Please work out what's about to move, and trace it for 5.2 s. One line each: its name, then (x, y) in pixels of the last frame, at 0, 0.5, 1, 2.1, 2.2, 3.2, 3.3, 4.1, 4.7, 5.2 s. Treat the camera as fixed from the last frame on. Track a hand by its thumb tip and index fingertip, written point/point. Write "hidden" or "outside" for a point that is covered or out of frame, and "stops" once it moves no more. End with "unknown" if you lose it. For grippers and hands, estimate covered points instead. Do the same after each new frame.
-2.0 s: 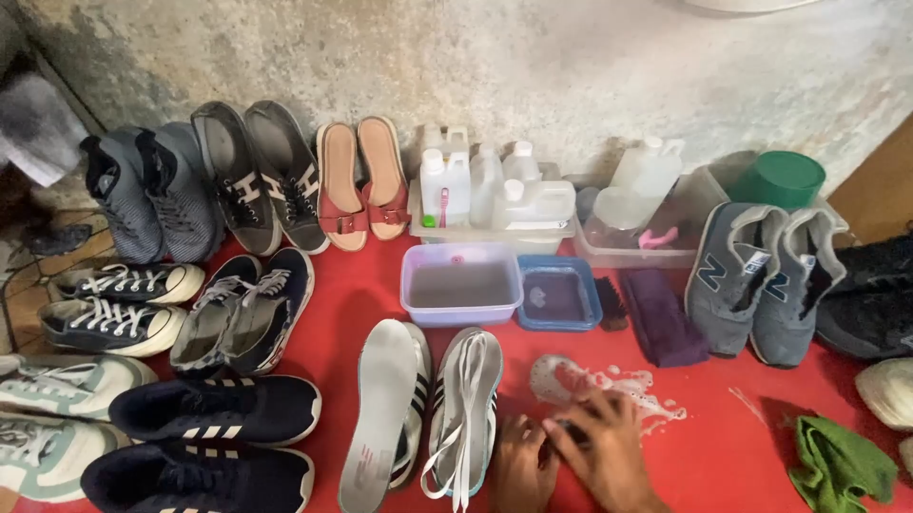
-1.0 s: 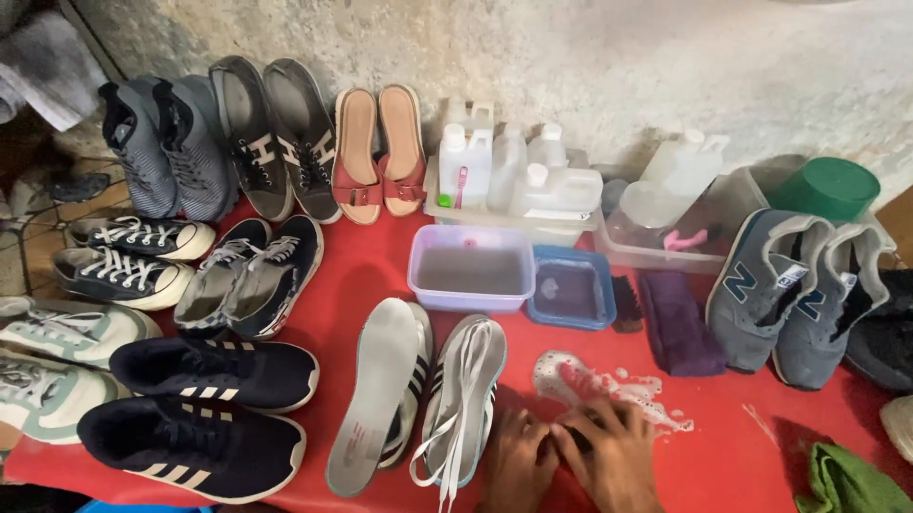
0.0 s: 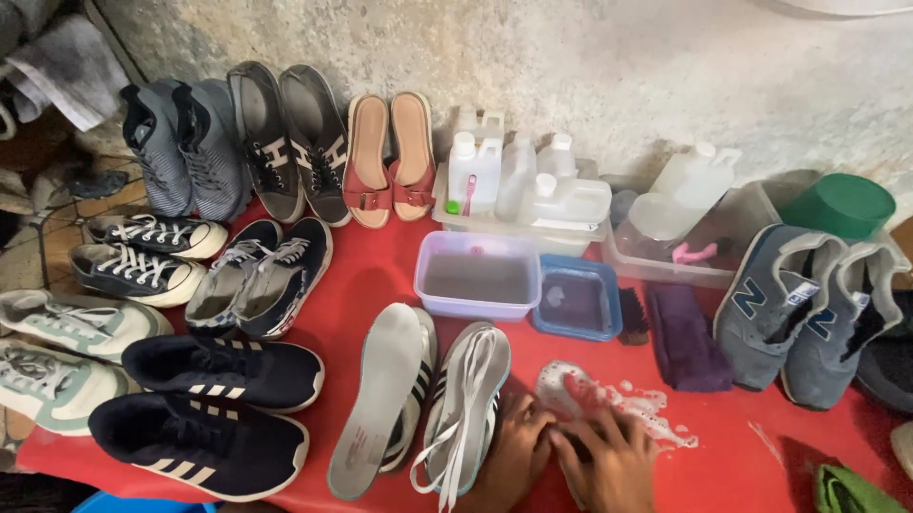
black scrub brush: (582, 445) (584, 461) (586, 461) (592, 487) (593, 464) (575, 447) (575, 455) (704, 461) (746, 490) (746, 490)
soapy white shoelace bundle: (559, 420) (565, 430) (566, 425) (565, 443) (561, 443) (565, 464) (554, 432) (565, 455) (567, 477) (586, 478)
left hand: (546, 438)/(555, 428) (549, 425)/(547, 431) (547, 415)/(550, 414) (546, 412)/(552, 416) (545, 412)/(549, 419) (549, 417)/(550, 419) (551, 412)/(554, 415) (547, 415)/(548, 418) (548, 465)/(556, 462) (554, 484)/(564, 469)
right hand: (553, 438)/(566, 426) (556, 454)/(567, 438) (552, 457)/(565, 447) (558, 483)/(567, 481) (564, 468)/(571, 470) (544, 457)/(557, 452) (549, 482)/(553, 474) (658, 450)/(657, 456) (575, 501)/(577, 433) (595, 491)/(603, 509)

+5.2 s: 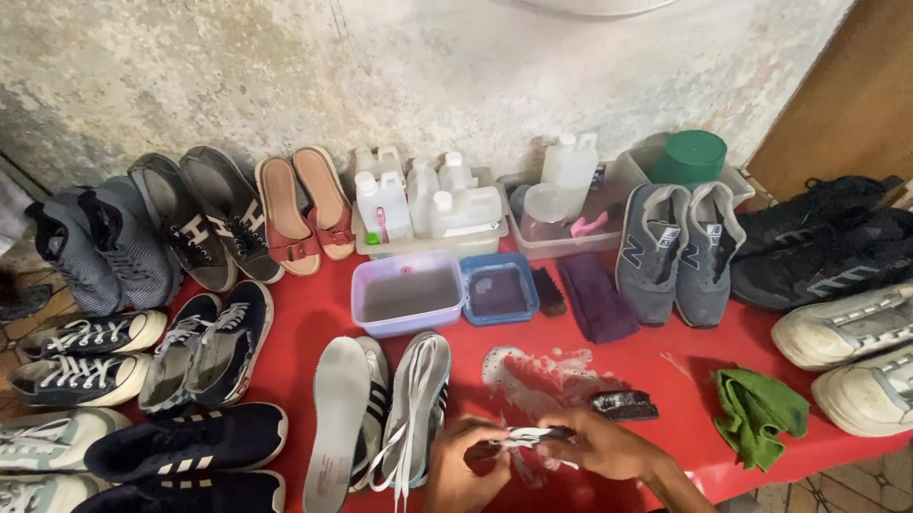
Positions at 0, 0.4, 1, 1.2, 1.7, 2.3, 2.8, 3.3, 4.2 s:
black scrub brush: (623, 406) (623, 406) (611, 401) (607, 400) (520, 401) (523, 407) (539, 385) (527, 408) (521, 411)
soapy white shoelace bundle: (526, 437) (525, 405) (530, 408) (530, 408) (510, 433) (507, 427) (521, 416) (505, 431) (502, 428)
left hand: (504, 452)/(509, 436) (505, 433)/(508, 431) (510, 435)/(510, 431) (508, 434)/(508, 432) (510, 434)/(506, 441) (506, 440)/(490, 441) (505, 441)/(490, 437) (510, 430)/(491, 441) (506, 433)/(489, 440)
right hand: (533, 445)/(544, 459) (548, 401)/(526, 390) (585, 416)/(617, 387) (588, 414)/(616, 382) (511, 427)/(511, 410) (502, 421)/(508, 418) (525, 392)/(530, 383) (511, 422)/(507, 416) (501, 424)/(502, 412)

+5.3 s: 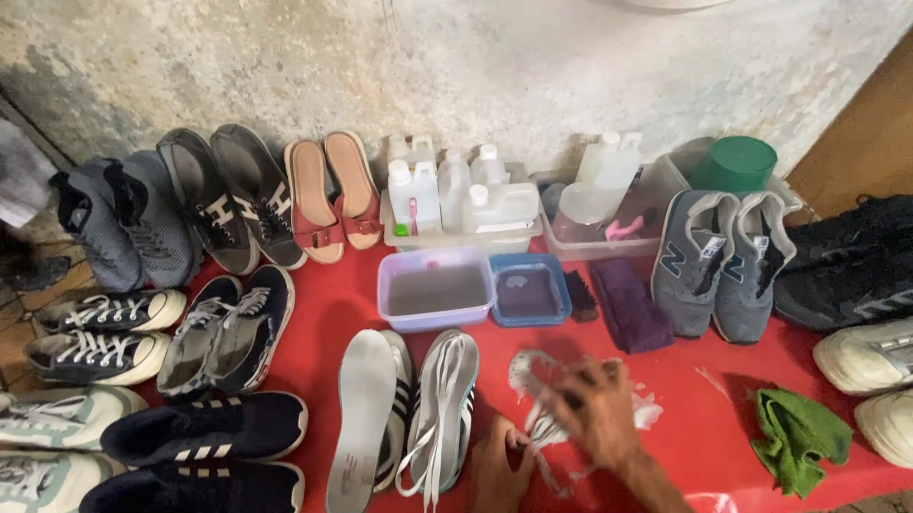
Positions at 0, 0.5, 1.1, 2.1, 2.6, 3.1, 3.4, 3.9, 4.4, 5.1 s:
black scrub brush: (578, 395) (591, 421) (588, 428) (601, 401) (574, 422) (588, 435) (576, 418) (571, 411) (575, 403) (562, 416)
soapy white shoelace bundle: (544, 425) (544, 419) (544, 416) (550, 414) (543, 412) (550, 414) (544, 414) (537, 428) (543, 425) (525, 438)
left hand: (528, 449)/(512, 446) (526, 451)/(511, 447) (529, 447)/(509, 445) (531, 447)/(509, 443) (529, 446)/(514, 446) (532, 449)/(531, 441) (534, 448)/(536, 448) (530, 448)/(518, 446) stops
right hand: (538, 399)/(538, 376) (557, 425)/(560, 415) (560, 436)/(561, 420) (568, 398)/(567, 381) (564, 405)/(573, 407) (560, 458)/(583, 412) (556, 441)/(562, 405) (542, 425)/(541, 404) (548, 406)/(544, 389) (531, 439)/(529, 424)

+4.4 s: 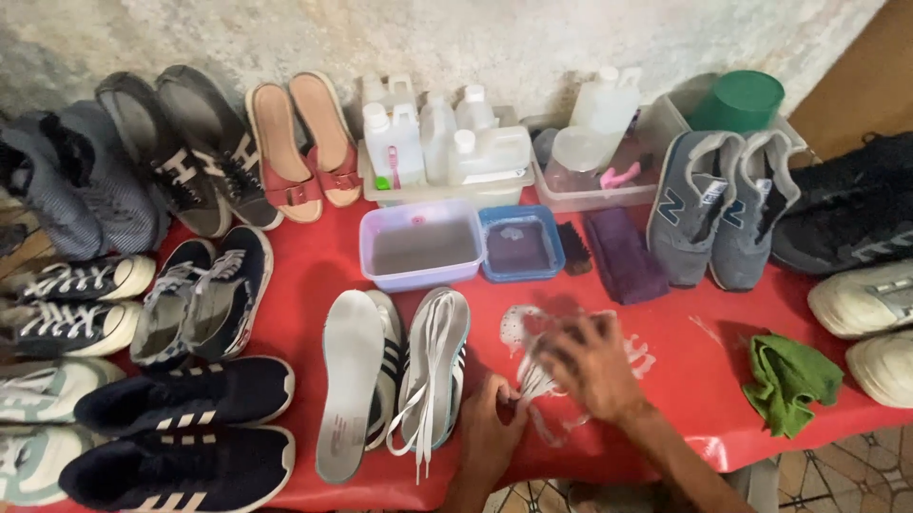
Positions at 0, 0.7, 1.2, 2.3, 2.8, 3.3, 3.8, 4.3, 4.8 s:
black scrub brush: (568, 356) (554, 369) (561, 355) (564, 352) (572, 347) (558, 361) (549, 365) (575, 348) (575, 379)
soapy white shoelace bundle: (535, 379) (517, 392) (533, 380) (534, 374) (536, 372) (525, 373) (523, 360) (537, 372) (530, 372)
right hand: (540, 361)/(536, 343) (523, 393)/(521, 379) (531, 366)/(532, 352) (537, 356)/(536, 344) (541, 352)/(539, 332) (533, 380)/(525, 353) (519, 394)/(519, 384) (551, 350)/(549, 329) (551, 387)/(539, 366)

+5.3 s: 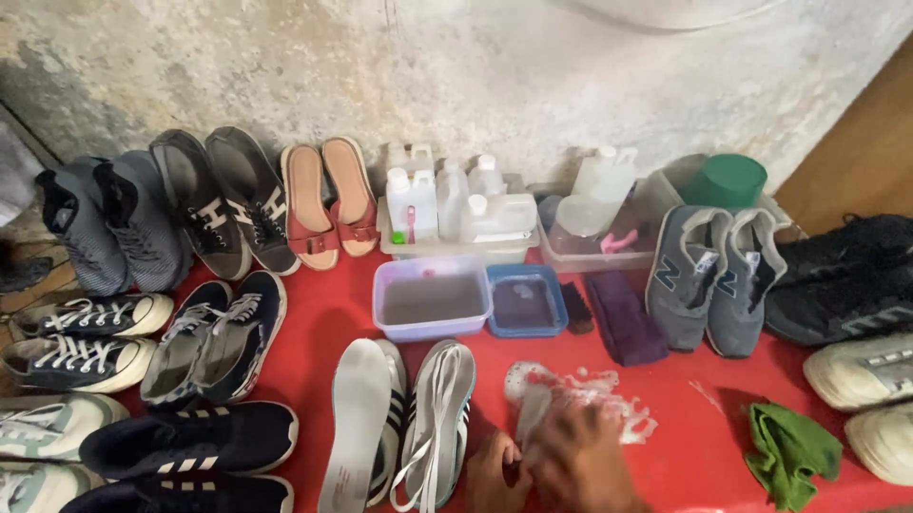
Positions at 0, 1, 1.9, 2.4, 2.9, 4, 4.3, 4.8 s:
black scrub brush: (564, 445) (579, 435) (581, 421) (561, 445) (579, 426) (568, 423) (562, 427) (577, 405)
soapy white shoelace bundle: (529, 425) (534, 429) (536, 432) (530, 431) (532, 429) (530, 444) (527, 447) (540, 432)
right hand: (533, 457)/(534, 433) (553, 433)/(545, 412) (553, 425)/(550, 410) (528, 465)/(536, 447) (545, 409)/(549, 421) (536, 428)/(524, 417) (535, 440)/(526, 422) (549, 407)/(558, 386)

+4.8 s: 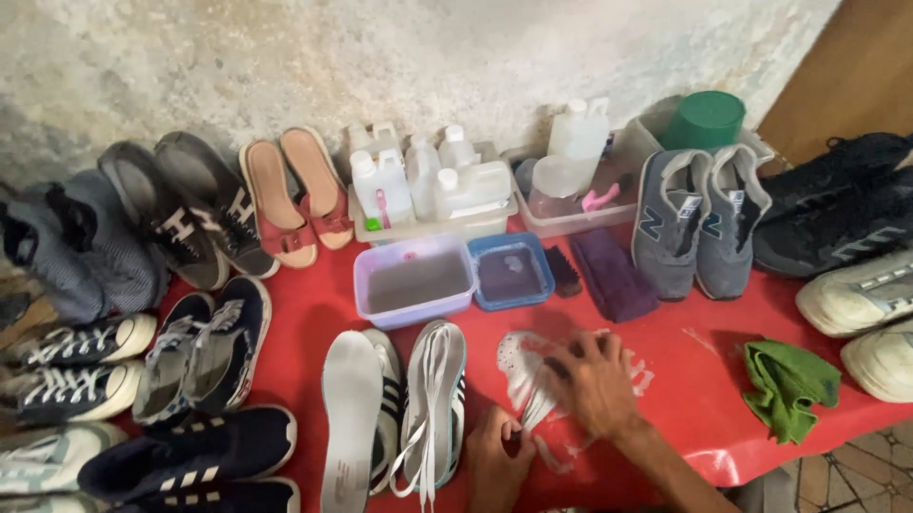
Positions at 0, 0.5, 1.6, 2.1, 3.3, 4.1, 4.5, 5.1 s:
black scrub brush: (568, 366) (559, 391) (646, 356) (651, 356) (654, 355) (651, 358) (636, 360) (583, 395)
soapy white shoelace bundle: (535, 398) (527, 405) (560, 372) (565, 373) (570, 375) (588, 380) (562, 402) (552, 414)
left hand: (526, 437)/(506, 440) (521, 435)/(507, 439) (557, 388)/(543, 351) (546, 382)/(555, 378) (559, 384)/(557, 384) (562, 405)/(575, 401) (552, 438)/(545, 418) (546, 436)/(545, 434)
right hand: (540, 372)/(547, 350) (527, 397)/(524, 368) (637, 367)/(649, 347) (645, 365)/(652, 348) (652, 363)/(655, 347) (652, 366)/(655, 347) (610, 380)/(650, 345) (569, 415)/(565, 389)

